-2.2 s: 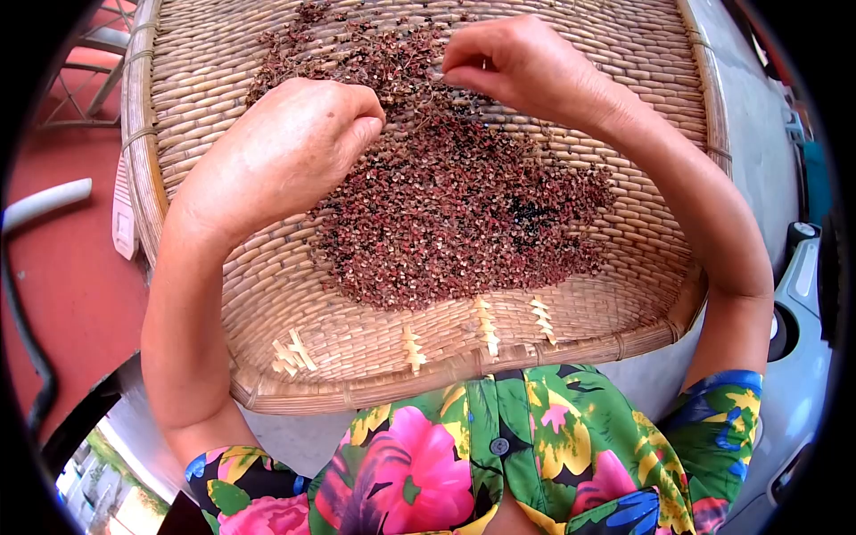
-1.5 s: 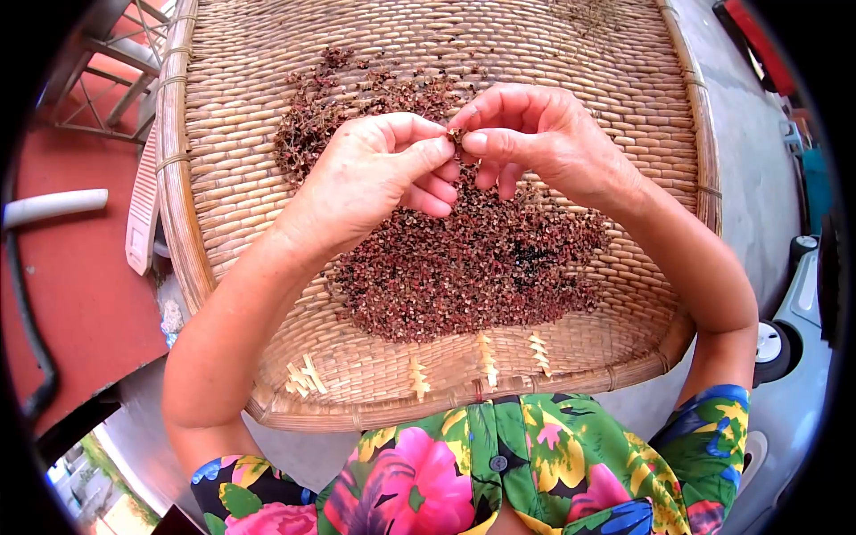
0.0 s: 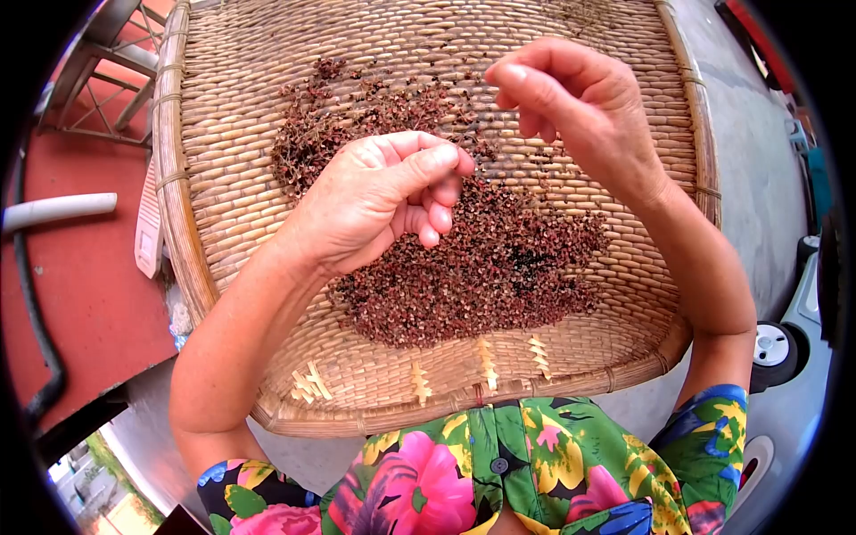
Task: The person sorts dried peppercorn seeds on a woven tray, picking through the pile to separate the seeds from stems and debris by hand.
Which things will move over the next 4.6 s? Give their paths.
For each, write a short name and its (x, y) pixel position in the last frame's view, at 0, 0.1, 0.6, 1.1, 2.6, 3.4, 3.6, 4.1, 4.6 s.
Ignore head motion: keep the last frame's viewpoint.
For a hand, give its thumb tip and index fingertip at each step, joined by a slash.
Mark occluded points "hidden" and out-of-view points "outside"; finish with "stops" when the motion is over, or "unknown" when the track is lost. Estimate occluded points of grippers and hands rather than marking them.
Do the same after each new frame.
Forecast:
small peppercorn sprig: (451, 171) (446, 177) (454, 169) (432, 181) hidden hidden hidden hidden hidden
left hand: (448, 146)/(464, 167) (446, 146)/(465, 167) (448, 139)/(457, 162) (425, 151)/(461, 167) (379, 103)/(411, 100) (458, 179)/(456, 195) (456, 178)/(455, 195) (452, 197)/(455, 203) (452, 156)/(460, 169)
right hand: (506, 77)/(490, 79) outside (482, 155)/(474, 142) (545, 42)/(542, 51) (460, 173)/(461, 165) (461, 129)/(471, 150) (461, 144)/(460, 154) (459, 157)/(458, 163) (455, 143)/(457, 159)

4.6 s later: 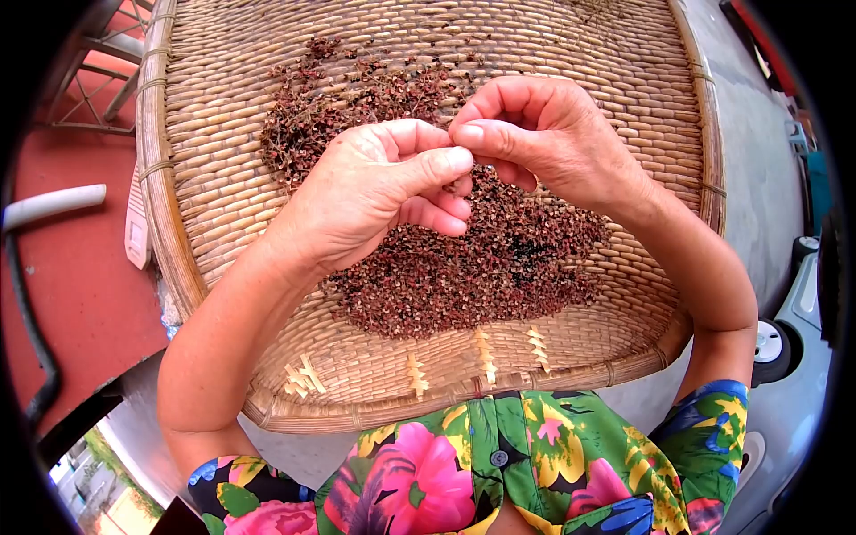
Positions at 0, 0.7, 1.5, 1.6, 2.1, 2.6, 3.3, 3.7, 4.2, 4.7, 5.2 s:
small peppercorn sprig: (456, 158) (422, 158) (434, 147) (444, 149) (448, 149) (447, 155) hidden hidden hidden hidden hidden
dried peppercorn cluster: hidden hidden hidden hidden hidden hidden hidden hidden (409, 104) outside (395, 44)
left hand: (458, 142)/(466, 155) (425, 134)/(452, 150) (424, 106)/(473, 128) (387, 73)/(485, 124) (359, 56)/(492, 122) (361, 57)/(485, 125) (443, 178)/(451, 177) (377, 90)/(402, 87) (329, 66)/(355, 49) (345, 64)/(359, 56) (350, 61)/(364, 54)
right hand: (463, 128)/(463, 145) (531, 55)/(536, 50) unknown

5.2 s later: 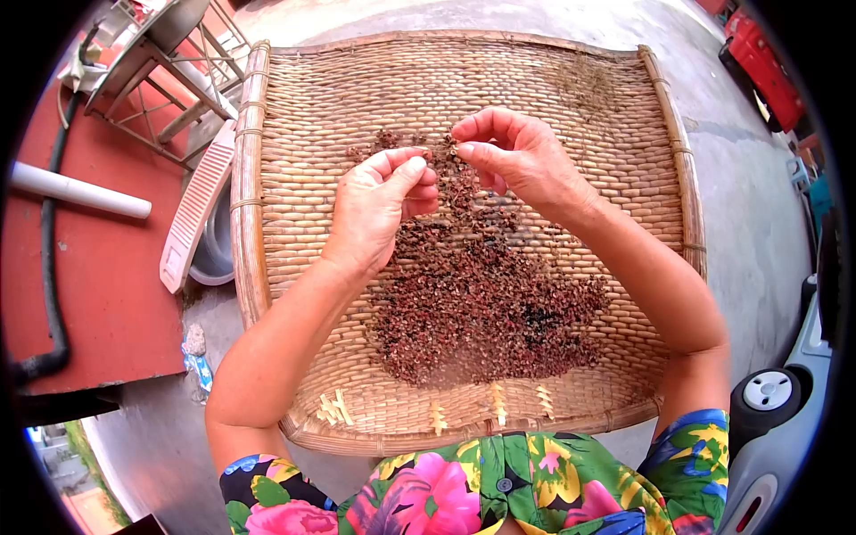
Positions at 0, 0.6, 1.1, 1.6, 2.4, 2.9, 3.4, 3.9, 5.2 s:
dried peppercorn cluster: (448, 151) (485, 223) (481, 243) (487, 236) (489, 233) (479, 242) (477, 258) (471, 241) (481, 274)
left hand: (419, 159)/(426, 154) (478, 208)/(485, 205) (484, 213)/(495, 227) (481, 208)/(497, 220) (482, 209)/(491, 223) (478, 215)/(492, 235) (486, 212)/(488, 240) (474, 204)/(501, 215) (501, 245)/(513, 252)
right hand: (465, 149)/(460, 139) (504, 193)/(494, 191) (502, 201)/(502, 211) (506, 183)/(501, 191) (504, 190)/(513, 204) (523, 160)/(533, 180) (501, 191)/(510, 205) (517, 168)/(529, 187) (517, 159)/(521, 184)

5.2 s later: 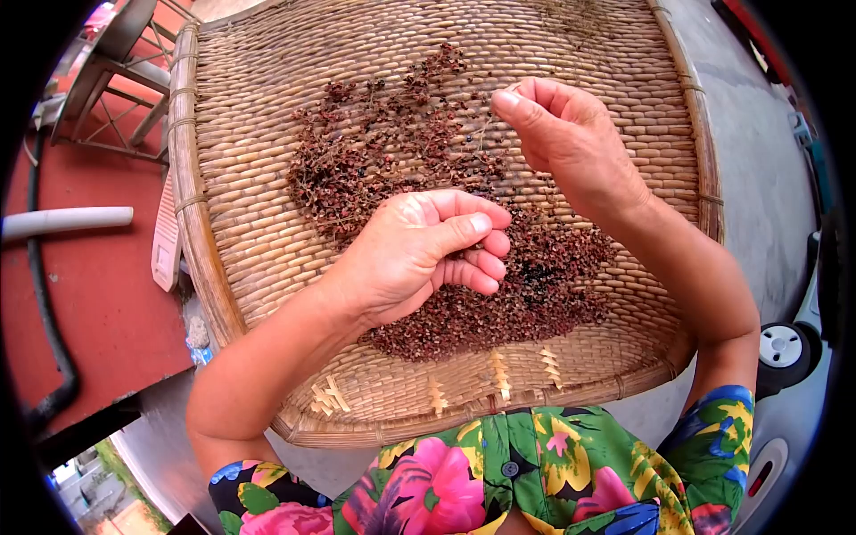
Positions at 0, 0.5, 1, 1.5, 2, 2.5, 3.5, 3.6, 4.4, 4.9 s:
dried peppercorn cluster: (464, 250) (451, 213) hidden hidden hidden hidden hidden hidden hidden hidden
thin peppercorn stem: hidden hidden hidden (421, 147) (481, 111) (463, 170) hidden hidden hidden hidden
left hand: (485, 212)/(502, 217) (377, 120)/(492, 160) (478, 208)/(512, 242) (308, 102)/(352, 95) (400, 140)/(419, 130) (449, 164)/(474, 187) unknown
right hand: (497, 97)/(506, 129) (572, 15)/(553, 11) unknown

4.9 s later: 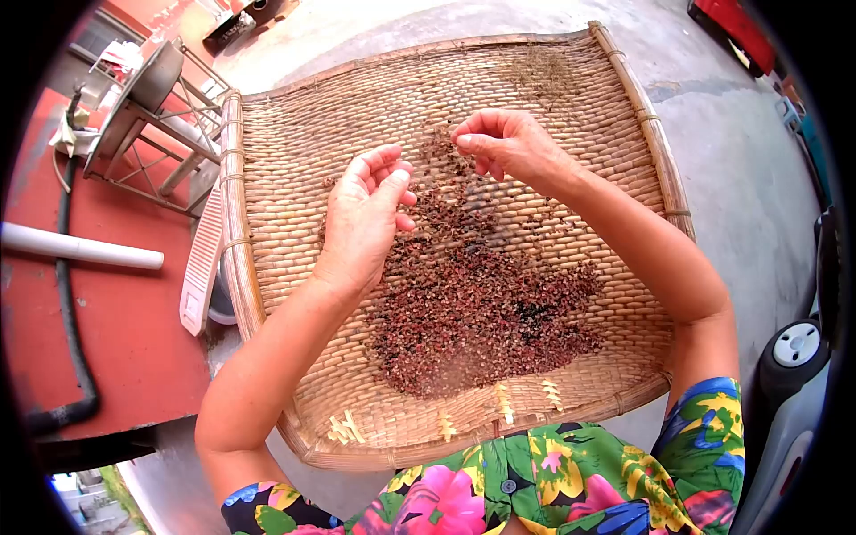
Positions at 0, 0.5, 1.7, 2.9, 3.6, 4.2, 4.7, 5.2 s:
dried peppercorn cluster: (440, 143) (439, 148) (432, 179) (434, 165) stops
left hand: (407, 171)/(401, 151) (425, 154)/(429, 150) (427, 153)/(442, 163) (419, 152)/(426, 152) (422, 152)/(440, 166) (420, 150)/(435, 166) (402, 141)/(410, 154) (416, 148)/(426, 165)
right hand: (462, 139)/(460, 144) (452, 129)/(449, 149) (443, 153)/(446, 158) (443, 136)/(451, 142) (440, 150)/(436, 155) (439, 143)/(435, 155) (458, 137)/(457, 140) (440, 161)/(448, 179)

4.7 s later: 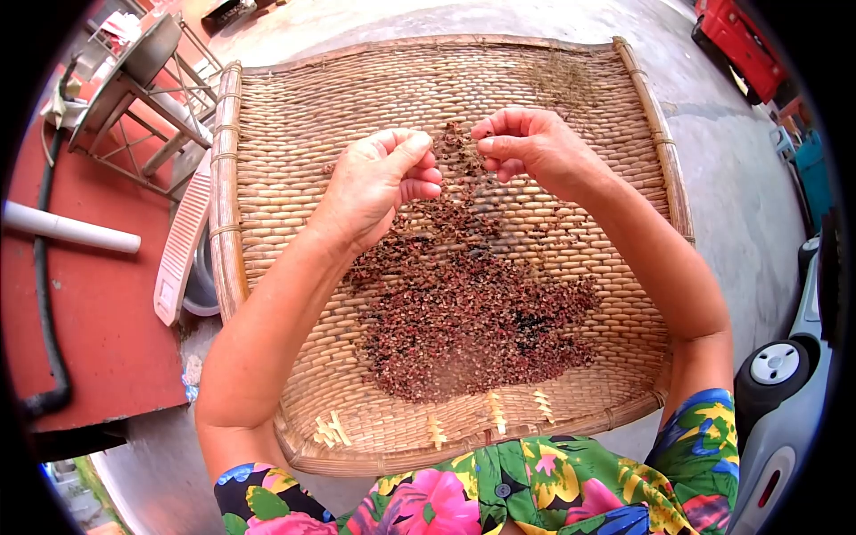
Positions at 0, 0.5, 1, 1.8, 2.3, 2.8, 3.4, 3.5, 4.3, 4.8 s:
branched peppercorn sprig: hidden hidden hidden hidden hidden (473, 124) (447, 151) (449, 148) (425, 143) (442, 172)
left hand: (423, 135)/(430, 149) (439, 143)/(447, 163) (438, 146)/(447, 163) (448, 221)/(438, 223) (453, 205)/(437, 216) (428, 160)/(429, 149) (437, 152)/(441, 152) (434, 148)/(440, 148) (418, 141)/(424, 139) (442, 156)/(445, 161)
right hand: (481, 137)/(478, 140) (464, 160)/(469, 180) (459, 165)/(465, 163) (511, 85)/(504, 87) (502, 100)/(501, 92) (490, 114)/(484, 116) (468, 137)/(456, 133) (470, 136)/(458, 131) (490, 114)/(476, 121) (458, 150)/(450, 150)

